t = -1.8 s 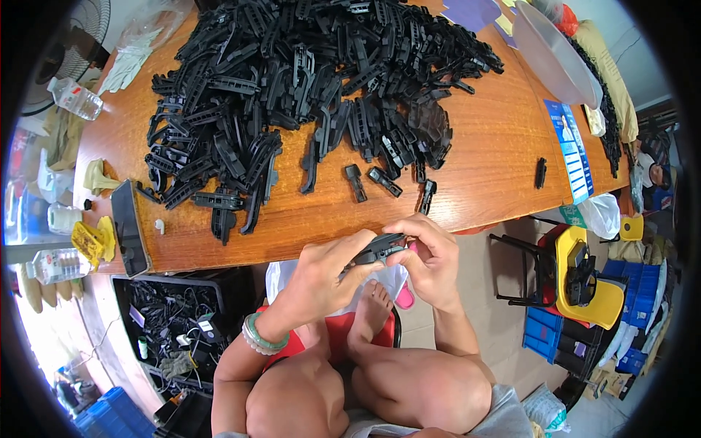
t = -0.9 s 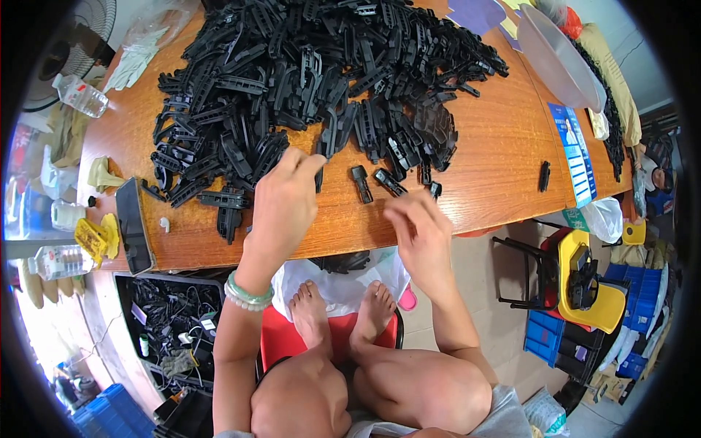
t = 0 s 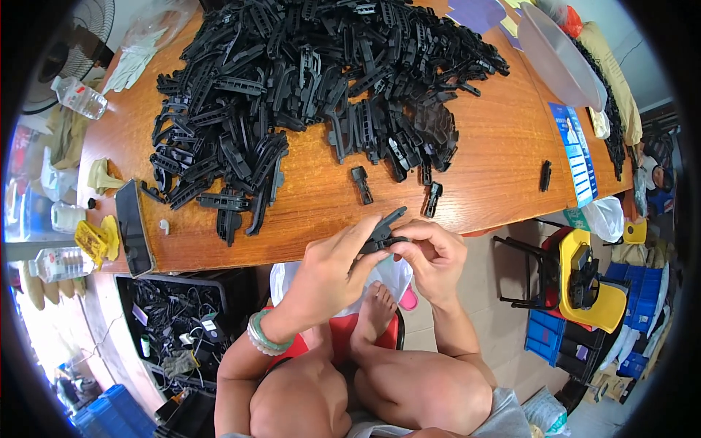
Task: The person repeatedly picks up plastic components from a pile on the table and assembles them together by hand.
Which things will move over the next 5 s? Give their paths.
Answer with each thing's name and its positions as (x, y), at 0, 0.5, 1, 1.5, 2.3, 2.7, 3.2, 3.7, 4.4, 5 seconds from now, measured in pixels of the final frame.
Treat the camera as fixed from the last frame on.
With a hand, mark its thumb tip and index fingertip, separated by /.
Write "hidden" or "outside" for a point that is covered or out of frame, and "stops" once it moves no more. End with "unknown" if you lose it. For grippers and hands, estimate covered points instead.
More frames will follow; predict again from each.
long black plastic lever: (380, 229) (381, 243) (387, 246) hidden hidden hidden hidden hidden hidden hidden
short black plastic clip piece: (388, 242) (390, 254) (396, 254) hidden hidden hidden hidden hidden hidden hidden
long black plastic lever: (335, 135) (335, 135) (335, 135) (339, 135) (377, 199) (382, 212) (388, 225) (392, 242) (385, 242) hidden
short black plastic clip piece: (361, 185) (361, 185) (361, 185) (362, 182) (385, 229) (385, 233) (395, 237) (401, 255) (390, 249) hidden
long black plastic lever: hidden hidden hidden hidden (353, 133) (353, 133) (353, 133) (353, 133) (353, 133) (360, 150)
left hand: (384, 258)/(382, 219) (380, 267)/(379, 231) (386, 268)/(384, 236) (324, 141)/(334, 126) (364, 205)/(356, 195) (369, 210)/(365, 212) (389, 252)/(385, 214) (386, 266)/(387, 227) (378, 260)/(380, 228) (350, 188)/(356, 158)
right hand: (391, 243)/(395, 234) (382, 263)/(396, 222) (391, 252)/(397, 230) (365, 212)/(373, 198) (397, 232)/(396, 222) (400, 231)/(397, 224) (401, 240)/(402, 228) (391, 268)/(400, 221) (388, 253)/(394, 231) (423, 212)/(437, 198)

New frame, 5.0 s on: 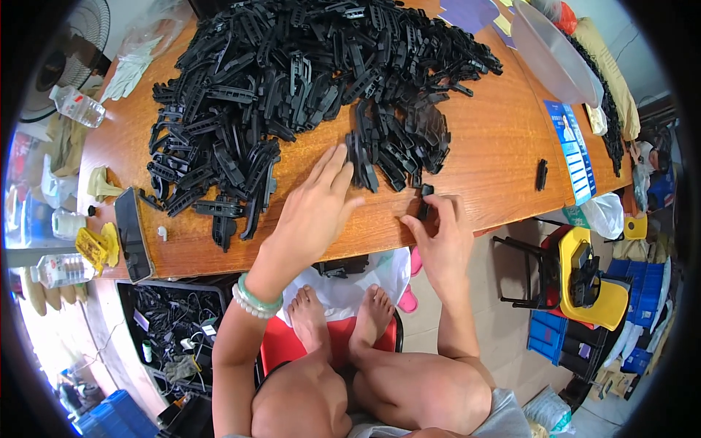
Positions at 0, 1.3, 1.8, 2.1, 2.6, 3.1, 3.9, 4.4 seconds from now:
long black plastic lever: (352, 153) (379, 243) (378, 252) (386, 254) (389, 258) (388, 254) (358, 259) hidden
short black plastic clip piece: (424, 201) (384, 257) (386, 264) (391, 269) (397, 268) (395, 264) (387, 259) hidden
left hand: (344, 192)/(348, 162) (379, 269)/(378, 233) (379, 273)/(374, 235) (383, 282)/(383, 241) (383, 283)/(383, 239) (382, 278)/(382, 241) (369, 253)/(374, 235) (343, 210)/(357, 197)
right hand: (419, 215)/(432, 200) (390, 252)/(394, 248) (382, 260)/(400, 222) (383, 282)/(393, 229) (391, 277)/(395, 234) (385, 274)/(394, 237) (381, 268)/(382, 249) (400, 185)/(407, 184)

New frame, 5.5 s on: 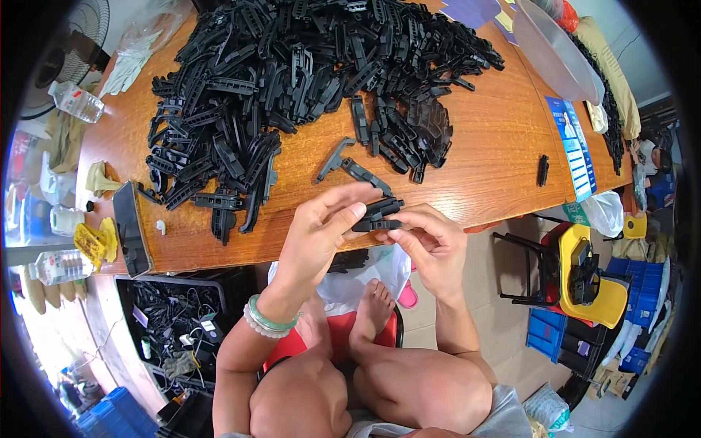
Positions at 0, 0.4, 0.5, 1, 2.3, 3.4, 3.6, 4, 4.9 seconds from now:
long black plastic lever: (376, 209) (381, 225) (374, 234) (390, 237) hidden hidden hidden hidden hidden
short black plastic clip piece: (379, 226) (391, 235) (388, 243) (397, 246) hidden hidden hidden hidden hidden
long black plastic lever: (366, 177) (366, 177) (366, 177) (366, 177) (355, 183) (386, 234) (387, 237) (387, 241) (391, 243)
short black plastic clip piece: (418, 170) (418, 170) (418, 170) (418, 170) (432, 182) (397, 246) stops
left hand: (355, 198)/(368, 190) (380, 248)/(377, 212) (378, 256)/(376, 219) (388, 259)/(390, 224) (352, 196)/(342, 184) (385, 259)/(384, 216) (385, 261)/(383, 219) (384, 261)/(382, 229) (392, 264)/(385, 228)
right hand: (392, 232)/(390, 215) (391, 240)/(396, 216) (389, 238)/(401, 205) (395, 250)/(401, 221) (438, 198)/(445, 187) (390, 256)/(395, 210) (390, 259)/(391, 212) (388, 261)/(390, 222) (395, 252)/(398, 230)

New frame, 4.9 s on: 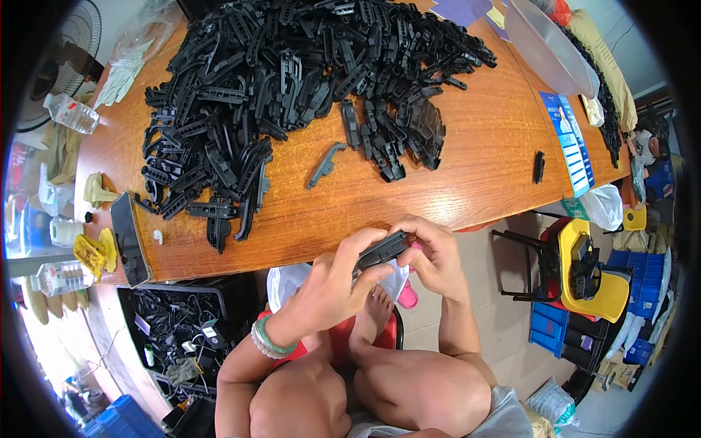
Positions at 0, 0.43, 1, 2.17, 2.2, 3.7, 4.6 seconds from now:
long dark gray plastic lever: (325, 165) (325, 165) (314, 165) (368, 234) (368, 240) hidden hidden
short black plastic clip piece: hidden (393, 166) (392, 185) (379, 244) (380, 249) hidden hidden
long black plastic lever: (350, 124) (350, 124) (350, 124) (350, 124) (350, 124) (350, 124) (362, 224)
short black plastic clip piece: hidden hidden (369, 181) (376, 185) (376, 185) (376, 185) (370, 246)
left hand: (385, 268)/(375, 233) (342, 215)/(344, 190) (339, 201)/(329, 188) (372, 257)/(370, 221) (370, 259)/(367, 222) (335, 144)/(344, 123) (354, 214)/(363, 204)
right hand: (387, 256)/(389, 234) (378, 254)/(376, 241) (385, 185)/(392, 173) (382, 246)/(385, 217) (381, 247)/(384, 213) (385, 223)/(391, 212) (374, 244)/(372, 236)

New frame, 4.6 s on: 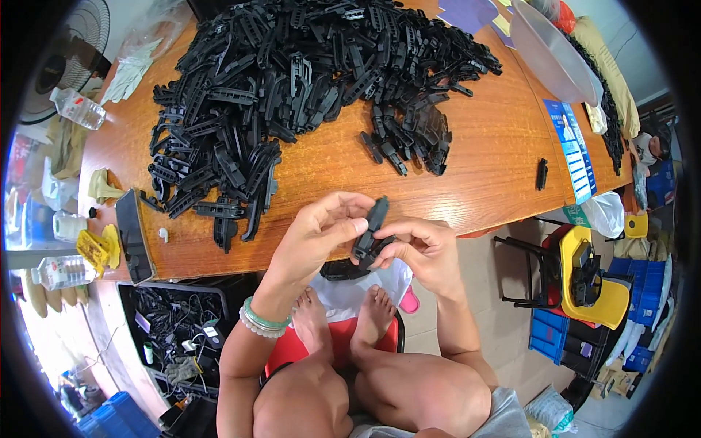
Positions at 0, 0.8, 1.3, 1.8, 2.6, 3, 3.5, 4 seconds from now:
long black plastic lever: (370, 228) (385, 231) (382, 250) (390, 251) (380, 249) hidden hidden hidden
short black plastic clip piece: (377, 250) (387, 246) (392, 260) (399, 258) (389, 254) hidden hidden hidden
left hand: (361, 217)/(370, 208) (372, 243)/(378, 232) (379, 273)/(373, 236) (387, 273)/(380, 236) (377, 267)/(377, 238) (372, 261)/(361, 233) (330, 206)/(326, 194) (314, 206)/(312, 198)
right hand: (380, 248)/(378, 239) (399, 240)/(404, 239) (395, 245)/(410, 215) (396, 255)/(400, 227) (390, 256)/(393, 231) (376, 272)/(371, 253) (405, 176)/(410, 177) (395, 194)/(402, 180)

